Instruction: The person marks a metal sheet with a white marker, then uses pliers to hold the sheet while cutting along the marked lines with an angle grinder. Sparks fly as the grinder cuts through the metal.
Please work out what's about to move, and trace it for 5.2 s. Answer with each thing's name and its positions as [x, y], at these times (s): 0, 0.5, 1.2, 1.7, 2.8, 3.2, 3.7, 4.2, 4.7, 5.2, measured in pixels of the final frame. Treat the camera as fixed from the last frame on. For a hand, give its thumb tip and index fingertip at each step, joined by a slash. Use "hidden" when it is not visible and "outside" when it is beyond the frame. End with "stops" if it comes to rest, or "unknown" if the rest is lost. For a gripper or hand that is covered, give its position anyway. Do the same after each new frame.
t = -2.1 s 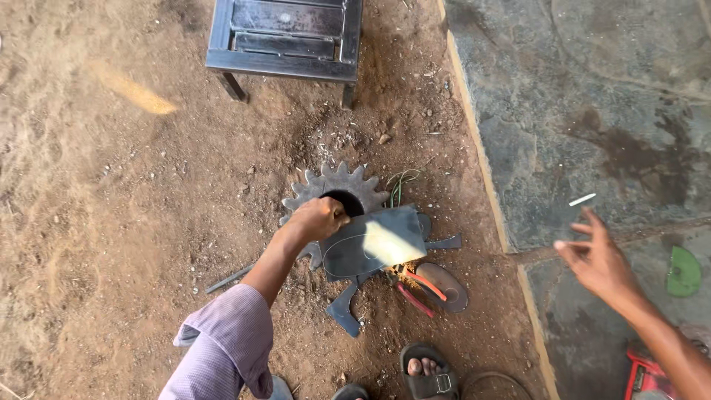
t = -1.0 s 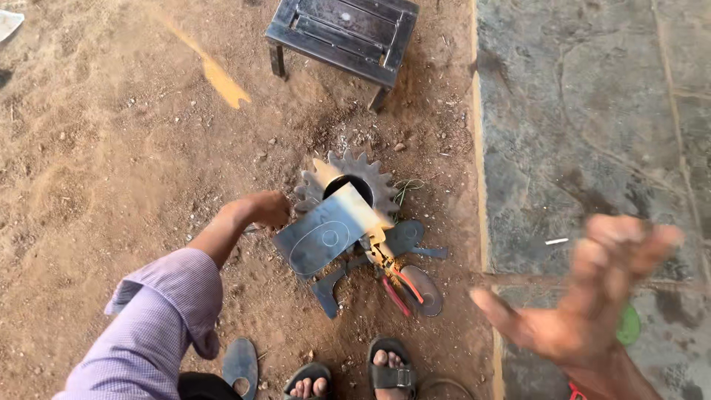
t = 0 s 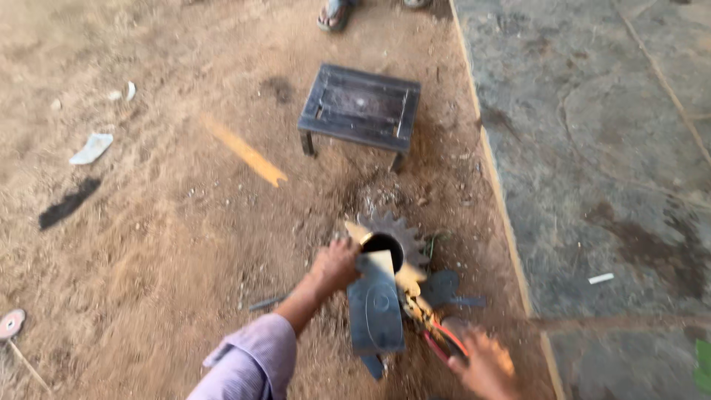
marked rectangular metal sheet: [374, 302] [376, 302] [360, 300] [383, 287] [386, 289] [388, 290] [387, 280] [391, 286] stops
red-handled pliers: [433, 330] [439, 315] [448, 288] [530, 313] [411, 367] [406, 360] [437, 371] [433, 377] [369, 368] [352, 360]
left hand: [359, 275]/[352, 246] [364, 276]/[362, 260] [322, 307]/[328, 306] [355, 304]/[365, 308] [348, 312]/[352, 312] [353, 315]/[355, 318] [406, 329]/[385, 299] [408, 274]/[389, 212] [374, 394]/[375, 380] [355, 360]/[349, 346]
right hand: [447, 359]/[462, 322] [434, 336]/[450, 303] [464, 330]/[470, 302] [512, 322]/[504, 309] [415, 395]/[418, 392] [407, 386]/[419, 388] outside outside/[425, 390] [379, 394]/[372, 381] [353, 374]/[348, 352]

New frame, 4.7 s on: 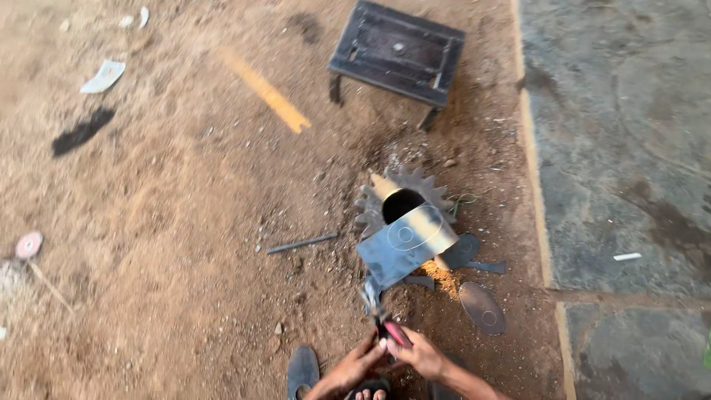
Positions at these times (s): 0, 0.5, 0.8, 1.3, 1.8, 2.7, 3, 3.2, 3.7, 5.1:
red-handled pliers: [381, 318] [368, 308] [365, 308] [366, 292] [363, 290] [343, 299] [316, 320] [320, 323] [320, 323] [333, 303]
red and black angle grinder: outside outside outside outside [625, 378] [545, 310] [533, 305] [528, 266] [516, 266] [633, 390]
left hand: [385, 341]/[383, 329] [371, 307]/[363, 296] [371, 315]/[360, 305] [368, 309]/[363, 312] [364, 312]/[357, 308] [347, 317]/[336, 311] [370, 330]/[347, 290] [494, 358]/[478, 277] [481, 358]/[463, 294] [339, 329]/[337, 324]
right hand: [389, 342]/[381, 331] [367, 321]/[362, 301] [361, 336]/[347, 325] [377, 349]/[371, 327] [540, 360]/[551, 351] [532, 320]/[541, 302] [516, 305]/[526, 280] [518, 273]/[521, 246] [521, 260]/[502, 255] [648, 369]/[609, 364]

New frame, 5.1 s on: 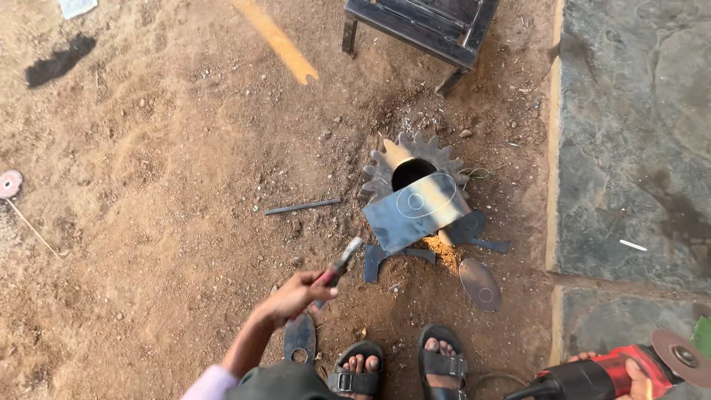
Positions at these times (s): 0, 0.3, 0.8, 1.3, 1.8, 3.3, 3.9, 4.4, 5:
red-handled pliers: [332, 272] [354, 252] [371, 254] [372, 259] [368, 264] stops
red and black angle grinder: [617, 373] [641, 376] [702, 312] [501, 251] [487, 251] stops
left hand: [335, 296]/[332, 290] [361, 271]/[357, 262] [380, 272]/[366, 280] [373, 290]/[363, 283] [369, 304]/[362, 297] [373, 309]/[363, 300] stops
right hand: [635, 356]/[595, 346] [658, 362]/[619, 351] [669, 301]/[677, 280] [485, 262]/[502, 229] [474, 265]/[489, 232] [470, 265]/[484, 230] [470, 266]/[486, 230] [470, 265]/[485, 229] [470, 266]/[492, 227]

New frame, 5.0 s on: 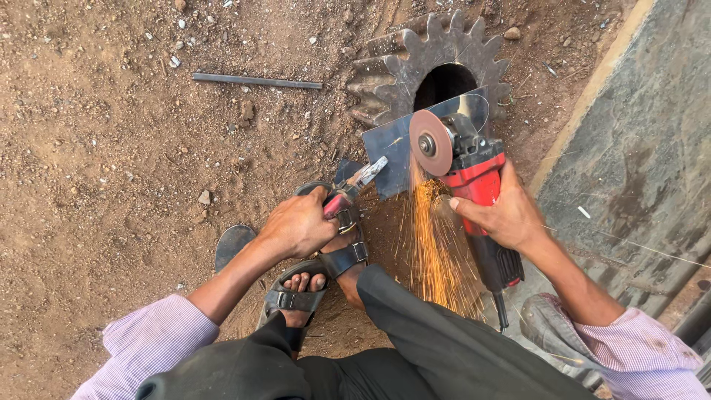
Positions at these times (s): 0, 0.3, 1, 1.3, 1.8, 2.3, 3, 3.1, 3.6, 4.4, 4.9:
marked rectangular metal sheet: [425, 143] [426, 142] [426, 141] [427, 142] [427, 143] [428, 141] [429, 140] [428, 141] [402, 137] [414, 134] [411, 134]
red-handled pliers: [351, 189] [351, 189] [349, 190] [352, 190] [353, 188] [354, 185] [354, 183] [356, 181] [328, 185] [330, 167] [331, 176]
red and black angle grinder: [478, 194] [478, 196] [477, 201] [476, 198] [474, 189] [472, 185] [472, 182] [471, 175] [495, 211] [494, 212] [474, 192]
left hand: [331, 226]/[319, 210] [331, 223]/[319, 209] [334, 225]/[320, 208] [334, 224]/[321, 206] [334, 223]/[323, 207] [338, 217]/[326, 205] [341, 216]/[328, 202] [340, 217]/[328, 203] [320, 220]/[307, 210] [316, 190]/[307, 174] [321, 199]/[301, 196]
right hand: [454, 203]/[490, 162] [453, 204]/[486, 164] [455, 209]/[485, 171] [453, 206]/[485, 169] [450, 198]/[487, 159] [449, 191]/[485, 157] [449, 188]/[485, 155] [448, 179]/[483, 144] [476, 213]/[501, 177] [472, 218]/[503, 180] [451, 202]/[479, 162]

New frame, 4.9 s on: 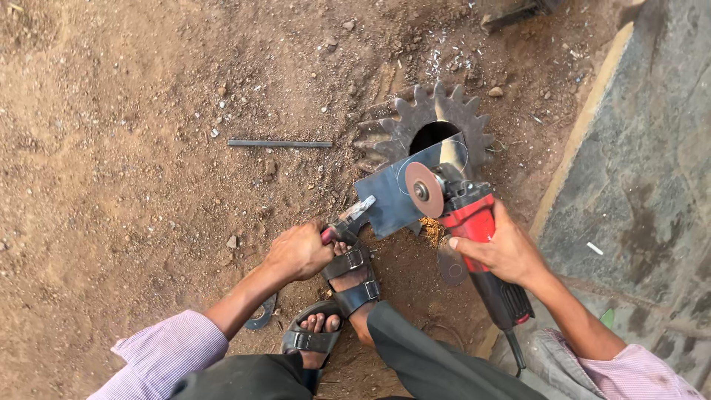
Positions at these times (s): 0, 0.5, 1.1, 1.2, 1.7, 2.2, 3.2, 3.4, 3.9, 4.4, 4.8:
red-handled pliers: [343, 223] [349, 223] [351, 224] [352, 223] [353, 222] [355, 220] stops
red and black angle grinder: [475, 233] [474, 226] [472, 228] [474, 230] [472, 218] [471, 214] [472, 203] [471, 198] [476, 224] [475, 220] [475, 209]
left hand: [334, 244]/[317, 243] [334, 243]/[324, 240] [337, 247]/[328, 245] [337, 245]/[327, 244] [337, 244]/[329, 245] [339, 245]/[330, 246] [343, 243]/[334, 247] [345, 242]/[335, 246] [349, 241]/[336, 245] stops
right hand: [454, 243]/[478, 205] [452, 237]/[477, 199] [452, 239]/[484, 197] [454, 240]/[483, 200] [451, 230]/[482, 189] [449, 224]/[482, 181] [450, 214]/[481, 176] [448, 208]/[479, 170] [455, 234]/[488, 194] [454, 231]/[484, 195] [453, 219]/[485, 181]

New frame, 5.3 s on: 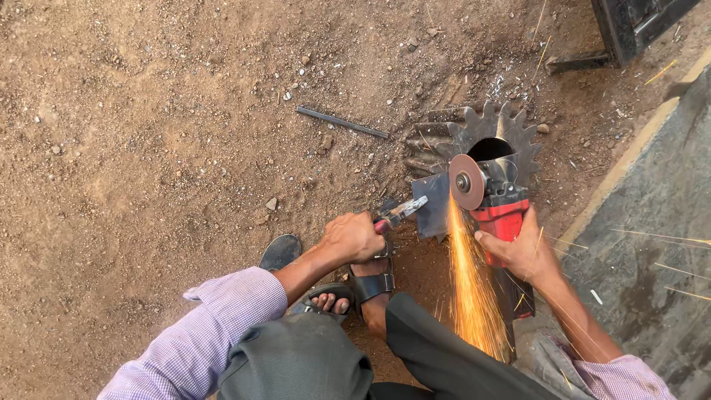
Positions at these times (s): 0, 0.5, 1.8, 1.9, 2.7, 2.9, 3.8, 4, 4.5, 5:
marked rectangular metal sheet: [464, 196] [465, 195] [447, 205] [445, 205] [455, 197] [456, 197] [460, 197] [461, 196] [463, 197] [455, 203]
red-handled pliers: [394, 218] [394, 217] [369, 225] [367, 224] [384, 217] [385, 217] [385, 218] [388, 216] [389, 216] [375, 183]
red and black angle grinder: [501, 231] [504, 249] [521, 296] [519, 296] [497, 256] [493, 254] [492, 256] [496, 256] [496, 257] [542, 275]
left hand: [382, 232]/[364, 235] [382, 233]/[366, 239] [358, 239]/[342, 237] [354, 240]/[340, 235] [364, 231]/[353, 232] [367, 231]/[354, 230] [378, 229]/[361, 229] [381, 229]/[366, 230] [379, 229]/[367, 230] [365, 196]/[354, 192]
right hand: [479, 236]/[515, 209] [482, 254]/[518, 226] [499, 296]/[531, 273] [497, 297]/[528, 273] [474, 261]/[505, 232] [473, 259]/[505, 233] [471, 260]/[508, 232] [474, 260]/[512, 232] [475, 262]/[511, 236] [527, 271]/[551, 252]

